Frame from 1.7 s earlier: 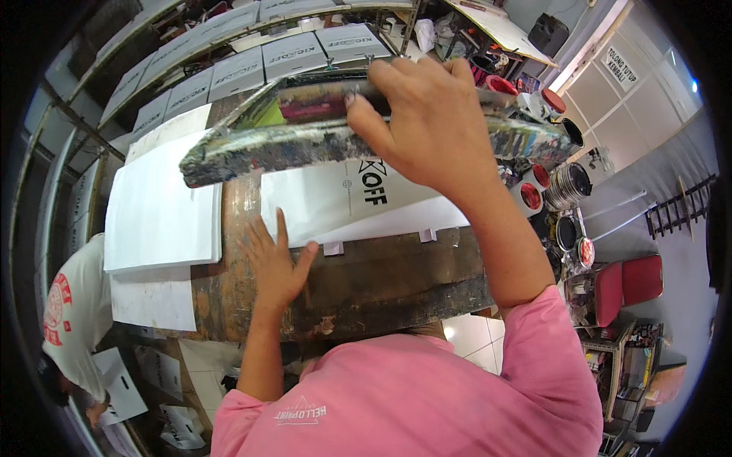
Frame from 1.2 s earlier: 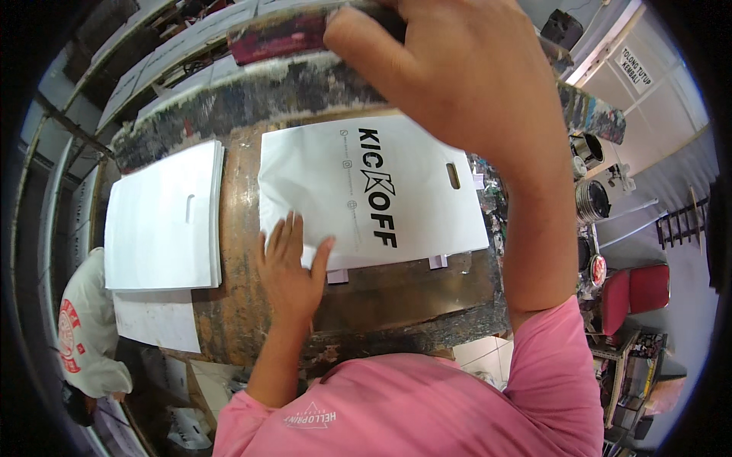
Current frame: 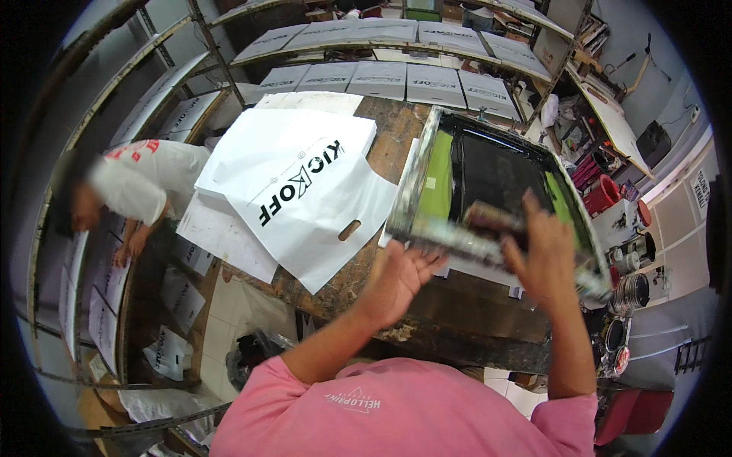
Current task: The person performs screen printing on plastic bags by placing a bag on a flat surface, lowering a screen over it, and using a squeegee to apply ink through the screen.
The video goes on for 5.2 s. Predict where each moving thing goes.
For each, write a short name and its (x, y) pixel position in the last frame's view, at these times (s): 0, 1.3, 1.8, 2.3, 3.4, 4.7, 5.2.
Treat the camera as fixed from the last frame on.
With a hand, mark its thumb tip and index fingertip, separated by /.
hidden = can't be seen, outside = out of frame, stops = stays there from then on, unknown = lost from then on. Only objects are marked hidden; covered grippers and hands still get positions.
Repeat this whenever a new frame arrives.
paint-stained screen printing frame: (498, 194) (488, 223) (520, 222) (561, 178) (547, 145) (487, 227) (494, 226)
wooden-handled squeegee: (520, 231) (498, 166) (510, 275) (578, 159) (571, 128) (502, 169) (499, 184)
white KICKOFF plastic bag: hidden hidden hidden (539, 233) (351, 188) (302, 176) (302, 176)
left hand: (398, 244)/(422, 221) (336, 281)/(392, 283) (343, 263)/(401, 270) (433, 272)/(412, 232) (259, 185)/(254, 157) (340, 283)/(390, 286) (337, 276)/(393, 282)
right hand: (517, 239)/(539, 196) (479, 165)/(489, 162) (488, 273)/(506, 262) (561, 147)/(575, 153) (568, 126)/(580, 132) (483, 169)/(493, 165) (479, 184)/(490, 180)

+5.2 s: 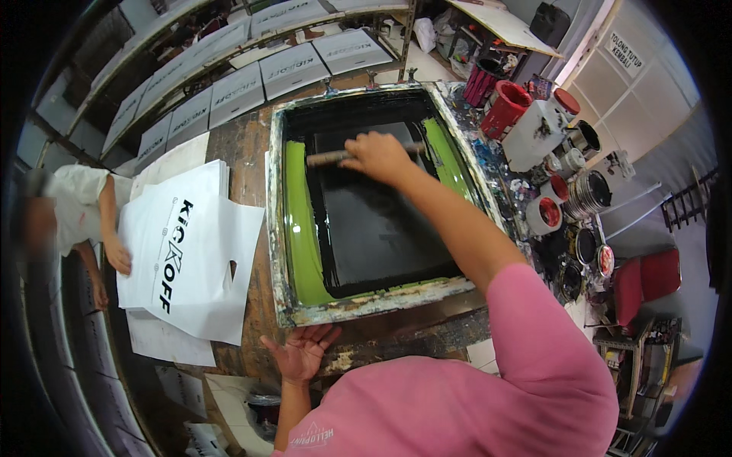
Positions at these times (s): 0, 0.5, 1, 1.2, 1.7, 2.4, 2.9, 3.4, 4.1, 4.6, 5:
paint-stained screen printing frame: (381, 203) (390, 192) (370, 108) (353, 79) (347, 75) (371, 198) (373, 200) (370, 198) (383, 192) (373, 122) (361, 67)
wooden-handled squeegee: (366, 153) (406, 225) (377, 74) (364, 43) (364, 30) (400, 264) (380, 208) (356, 117) (404, 253) (392, 84) (367, 27)
white KICKOFF plastic bag: (346, 240) (346, 240) (346, 240) (371, 204) (291, 220) (188, 246) stops
white KICKOFF plastic bag: hidden hidden hidden hidden (431, 192) (431, 192) (431, 192) (431, 192) (431, 192) (431, 192) (372, 193)
left hand: (257, 339)/(304, 320) (210, 339)/(263, 291) (344, 292)/(300, 263) (338, 271)/(299, 245) (195, 274)/(178, 251) (241, 326)/(295, 288) (266, 337)/(311, 318) (255, 345)/(301, 322) (228, 341)/(275, 311) (348, 290)/(303, 262) (309, 256)/(301, 232)
right hand: (343, 167)/(356, 153) (365, 242)/(383, 215) (321, 78)/(372, 68) (308, 40)/(367, 45) (324, 31)/(372, 28) (386, 282)/(388, 251) (364, 224)/(365, 205) (334, 124)/(344, 115) (377, 271)/(393, 245) (342, 87)/(390, 82) (318, 34)/(374, 36)

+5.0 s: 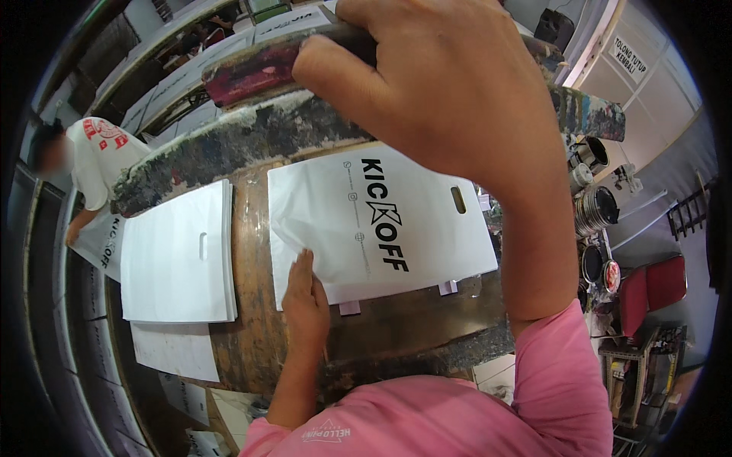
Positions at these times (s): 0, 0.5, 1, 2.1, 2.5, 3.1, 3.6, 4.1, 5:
paint-stained screen printing frame: (366, 103) (357, 131) (373, 176) (379, 218) (385, 216) (389, 217) (350, 160) (323, 121) (357, 205)
wooden-handled squeegee: (372, 57) (385, 79) (401, 154) (360, 137) (360, 168) (408, 265) (359, 109) (339, 66) (390, 188)
white KICKOFF plastic bag: (377, 226) (294, 247) (189, 257) (189, 257) (189, 257) (189, 257) (189, 257) hidden hidden
white KICKOFF plastic bag: hidden (435, 243) (435, 243) (435, 243) (435, 243) (435, 243) (435, 243) (350, 223) (182, 247)
left hand: (314, 277)/(306, 254) (191, 282)/(188, 265) (207, 273)/(192, 248) (271, 358)/(316, 342) (269, 355)/(312, 339) (213, 357)/(271, 321) (347, 312)/(300, 287) (273, 270)/(253, 249) (259, 337)/(259, 266)
right hand: (317, 68)/(380, 66) (355, 80)/(397, 59) (370, 157)/(402, 61) (337, 147)/(352, 138) (338, 186)/(348, 172) (369, 281)/(388, 257) (322, 114)/(376, 100) (291, 39)/(364, 72) (363, 198)/(382, 124)

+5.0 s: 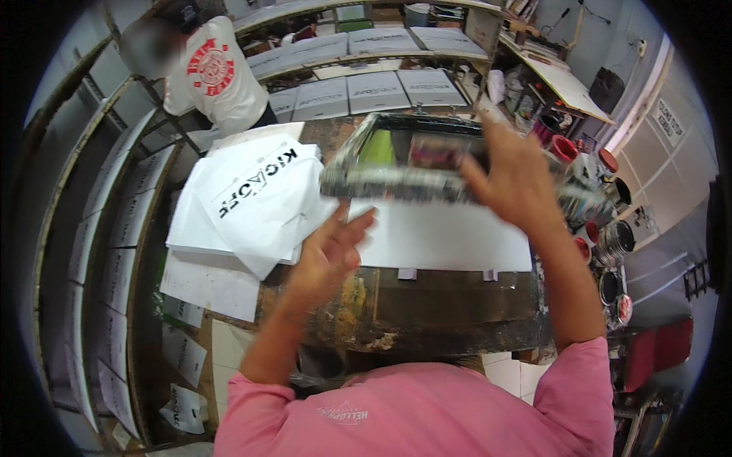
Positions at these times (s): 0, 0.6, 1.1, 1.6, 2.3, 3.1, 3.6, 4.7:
paint-stained screen printing frame: (457, 162) (442, 215) (436, 215) (449, 208) (480, 143) (480, 107) (469, 113) (441, 214)
wooden-handled squeegee: (480, 155) (444, 235) (431, 140) (449, 231) (487, 126) (486, 83) (485, 85) (446, 261)
white KICKOFF plastic bag: (440, 232) (440, 232) (440, 232) (440, 232) (440, 232) (452, 202) (387, 212) (264, 200)
left hand: (350, 253)/(354, 206) (324, 303)/(370, 303) (309, 310)/(361, 300) (312, 299)/(366, 295) (395, 278)/(366, 245) (388, 239)/(380, 221) (276, 219)/(276, 205) (327, 297)/(370, 297)
right hand: (464, 157)/(481, 118) (428, 248)/(430, 227) (411, 142)/(420, 137) (425, 237)/(439, 226) (458, 121)/(477, 120) (467, 73)/(485, 82) (468, 85)/(487, 89) (432, 274)/(435, 253)

